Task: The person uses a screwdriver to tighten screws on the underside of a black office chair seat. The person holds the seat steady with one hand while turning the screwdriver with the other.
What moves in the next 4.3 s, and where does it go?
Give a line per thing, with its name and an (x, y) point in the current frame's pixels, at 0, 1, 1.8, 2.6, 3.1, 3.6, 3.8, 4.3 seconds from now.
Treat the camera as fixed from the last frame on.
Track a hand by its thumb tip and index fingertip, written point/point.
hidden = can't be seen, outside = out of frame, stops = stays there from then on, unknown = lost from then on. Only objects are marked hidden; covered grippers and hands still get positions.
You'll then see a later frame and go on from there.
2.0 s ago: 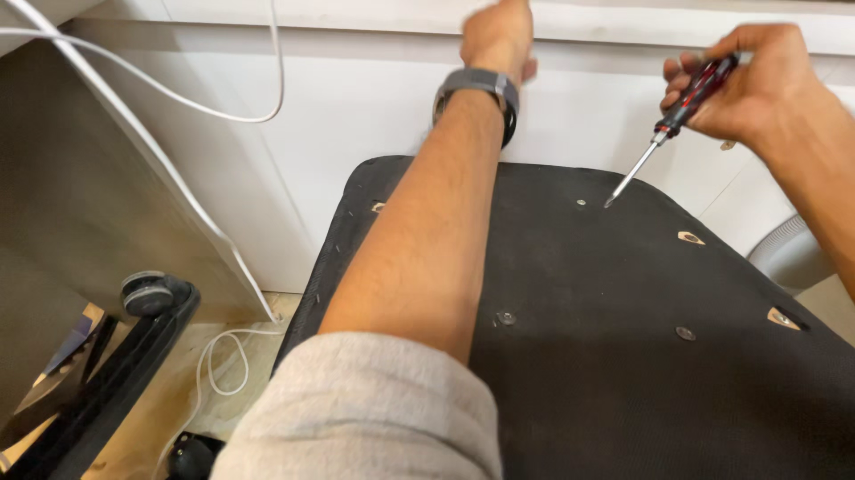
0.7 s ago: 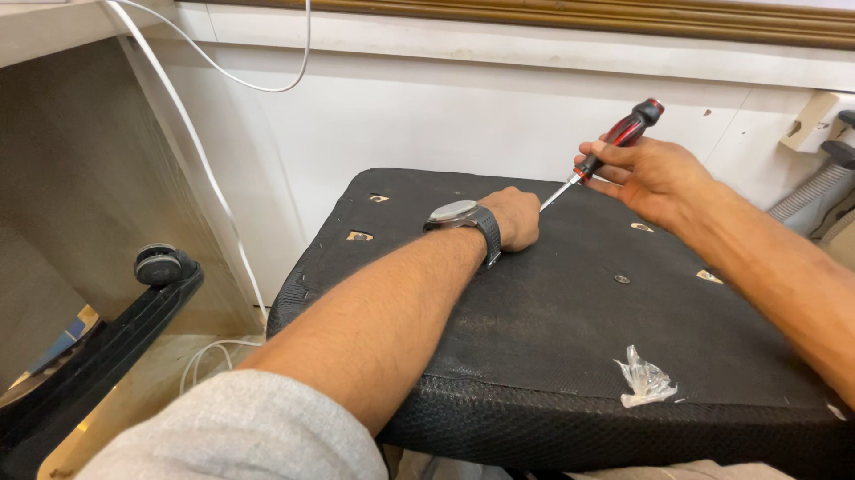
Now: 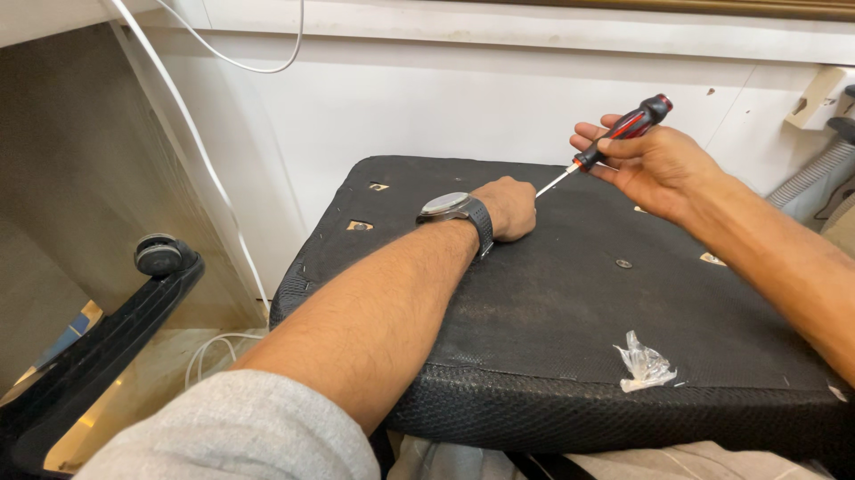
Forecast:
right hand: (606, 140)/(605, 123) (604, 132)/(601, 128) (594, 141)/(594, 124) (586, 132)/(589, 130) (589, 139)/(594, 120) (591, 129)/(598, 122) stops

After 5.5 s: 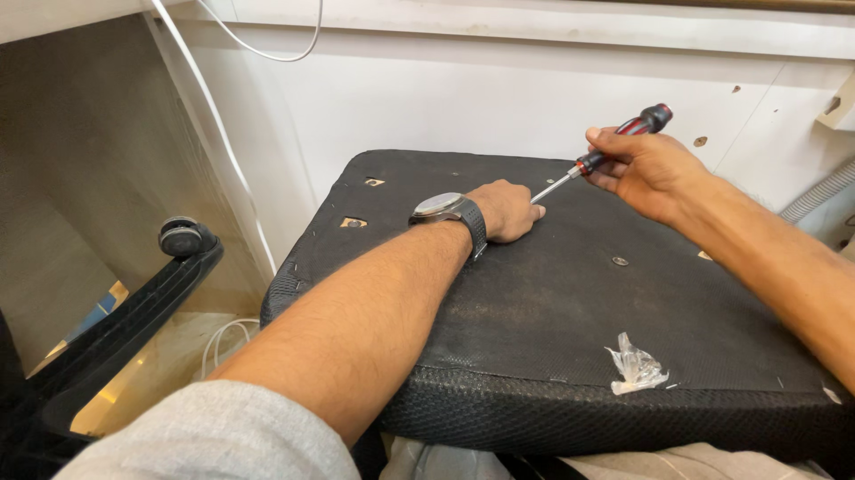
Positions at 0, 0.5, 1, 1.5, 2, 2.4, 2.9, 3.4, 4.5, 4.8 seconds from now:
red and black screwdriver: (600, 155) (588, 150) stops
left hand: (543, 210)/(523, 221) (540, 211)/(521, 221) (538, 210)/(519, 220) (537, 209)/(518, 220) (536, 210)/(517, 218) (537, 209)/(517, 220) (537, 210)/(518, 218) (538, 209)/(519, 218) (512, 215)/(510, 216) (512, 216)/(511, 217)

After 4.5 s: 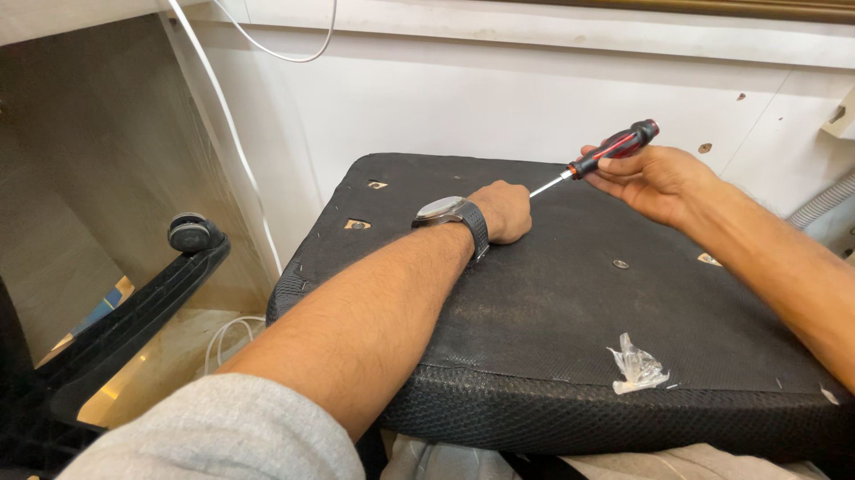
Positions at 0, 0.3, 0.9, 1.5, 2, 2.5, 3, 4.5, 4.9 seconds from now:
red and black screwdriver: (593, 160) (594, 159) (598, 162) (598, 161) (595, 153) (595, 150) (592, 150) (595, 156) (609, 148)
left hand: (518, 218)/(515, 219) (518, 218)/(516, 219) (533, 191)/(528, 182) (532, 160)/(532, 161) (539, 209)/(517, 218) (528, 208)/(515, 220) stops
right hand: (601, 154)/(603, 149) (598, 152)/(600, 145) (608, 144)/(611, 146) (605, 145)/(615, 136) (602, 143)/(607, 128) (596, 138)/(602, 136) (599, 147)/(602, 131) (598, 146)/(601, 144) (619, 134)/(619, 131)

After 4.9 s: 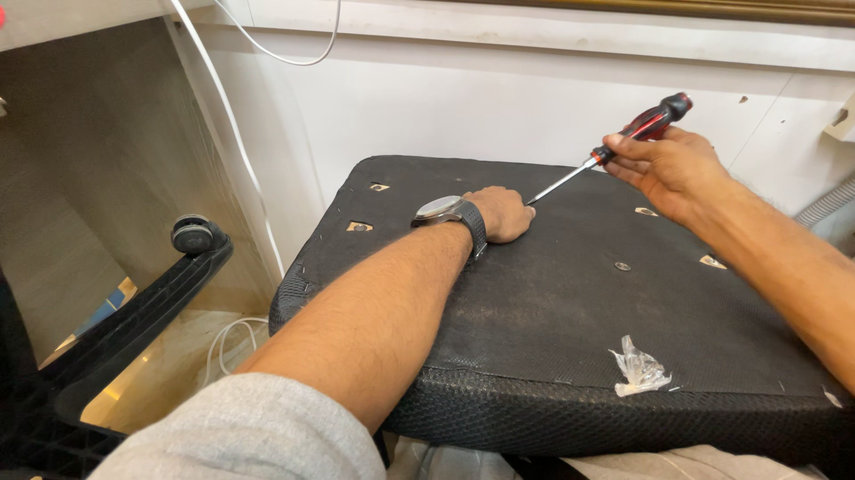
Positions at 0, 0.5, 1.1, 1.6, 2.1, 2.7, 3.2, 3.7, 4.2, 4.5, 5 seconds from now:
red and black screwdriver: (609, 151) (729, 138) (722, 141) (627, 158) (597, 163) (596, 169) (594, 169) (593, 169) (590, 170) (591, 172) (586, 164)
left hand: (531, 212)/(513, 220) (531, 212)/(511, 219) (530, 212)/(512, 221) (529, 212)/(511, 210) (503, 160)/(486, 179) (526, 211)/(515, 222) stops
right hand: (619, 137)/(619, 134) (731, 122)/(755, 113) (722, 125)/(745, 113) (653, 140)/(641, 143) (608, 144)/(608, 139) (610, 149)/(611, 148) (608, 149)/(610, 149) (606, 149)/(611, 148) (602, 151)/(605, 156) (604, 152)/(609, 151) (607, 156)/(602, 140)

